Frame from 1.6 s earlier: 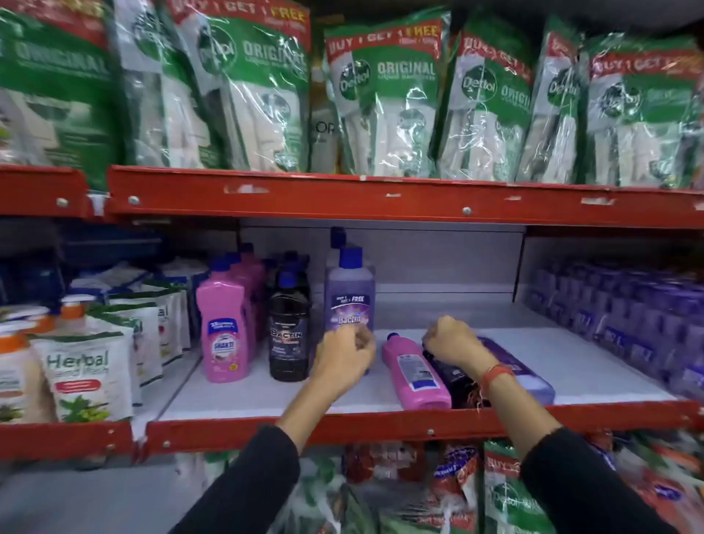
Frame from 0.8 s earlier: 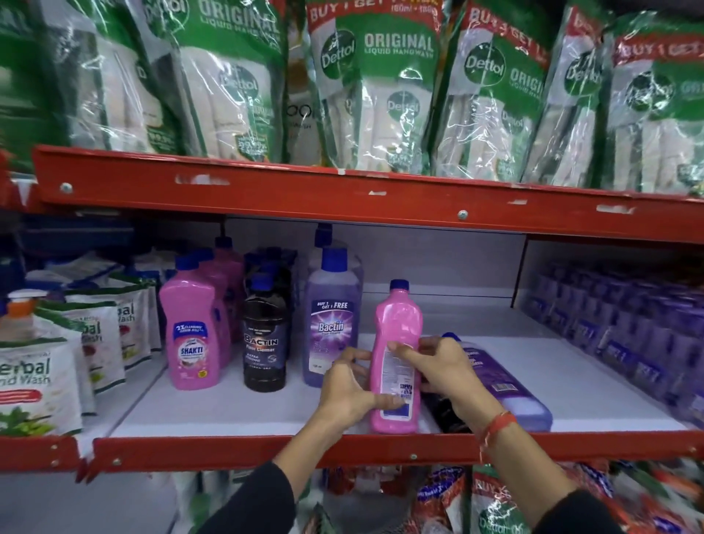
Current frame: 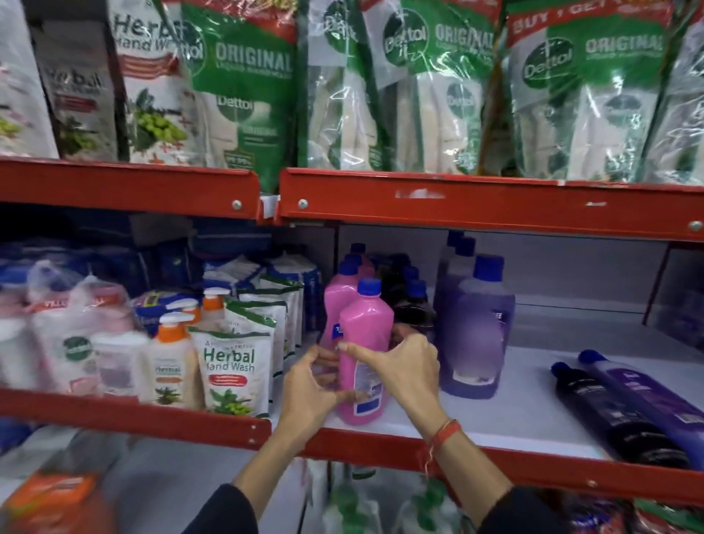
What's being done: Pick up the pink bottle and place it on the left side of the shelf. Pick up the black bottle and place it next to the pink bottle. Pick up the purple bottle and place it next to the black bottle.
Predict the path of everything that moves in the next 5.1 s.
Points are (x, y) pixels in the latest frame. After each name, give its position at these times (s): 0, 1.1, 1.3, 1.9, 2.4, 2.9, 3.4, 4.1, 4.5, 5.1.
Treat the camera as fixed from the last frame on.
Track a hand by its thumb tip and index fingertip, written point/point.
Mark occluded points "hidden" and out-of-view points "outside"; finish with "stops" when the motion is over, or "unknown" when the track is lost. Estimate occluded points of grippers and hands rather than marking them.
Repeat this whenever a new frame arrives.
pink Shakti cleaner bottle: (365, 350) (338, 344) stops
black Bactin cleaner bottle: (616, 415) (616, 415) (616, 415) (616, 415) (602, 413) (480, 360) (419, 362) stops
left hand: (370, 398)/(342, 363) (344, 376)/(327, 336) (343, 372)/(315, 328) (526, 384)/(529, 379) (607, 403)/(574, 402) (472, 377)/(450, 331) (397, 363)/(399, 348) (410, 400)/(388, 339) (405, 388)/(396, 348) (610, 397)/(594, 387)
right hand: (339, 342)/(376, 344) (334, 355)/(346, 325) (338, 357)/(349, 324) (615, 391)/(607, 379) (601, 405)/(597, 388) (485, 366)/(494, 327) (429, 376)/(438, 354) (422, 393)/(429, 353) (435, 393)/(444, 354) (685, 388)/(675, 384)

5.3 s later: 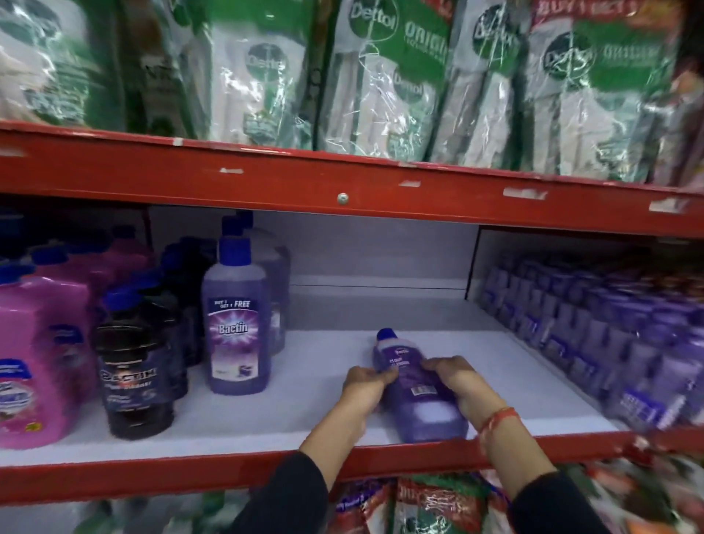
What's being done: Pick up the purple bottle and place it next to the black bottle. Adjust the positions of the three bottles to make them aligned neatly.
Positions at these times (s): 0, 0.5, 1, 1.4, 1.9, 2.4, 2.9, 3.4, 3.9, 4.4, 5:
pink Shakti cleaner bottle: (19, 361) (19, 361) (19, 361) (19, 361) (19, 361) (19, 361) outside outside outside stops
black Bactin cleaner bottle: (132, 366) (132, 366) (132, 366) (132, 366) (132, 366) (132, 366) (132, 366) (132, 366) (132, 366) (111, 374) (84, 392)
purple Bactin cleaner bottle: (416, 388) (322, 346) (247, 349) (256, 356) (245, 341) stops
left hand: (399, 373)/(397, 381) (310, 364)/(291, 334) (210, 362)/(219, 352) (247, 396)/(241, 362) (239, 386)/(207, 341) outside outside outside outside outside/(54, 338) outside/(6, 377)
right hand: (423, 376)/(420, 380) (331, 335)/(346, 313) (266, 353)/(282, 329) (235, 371)/(250, 356) (249, 374)/(275, 322) (69, 402)/(63, 365) outside/(2, 331) outside (50, 392)/(67, 348) (89, 382)/(122, 335) (108, 408)/(127, 359)

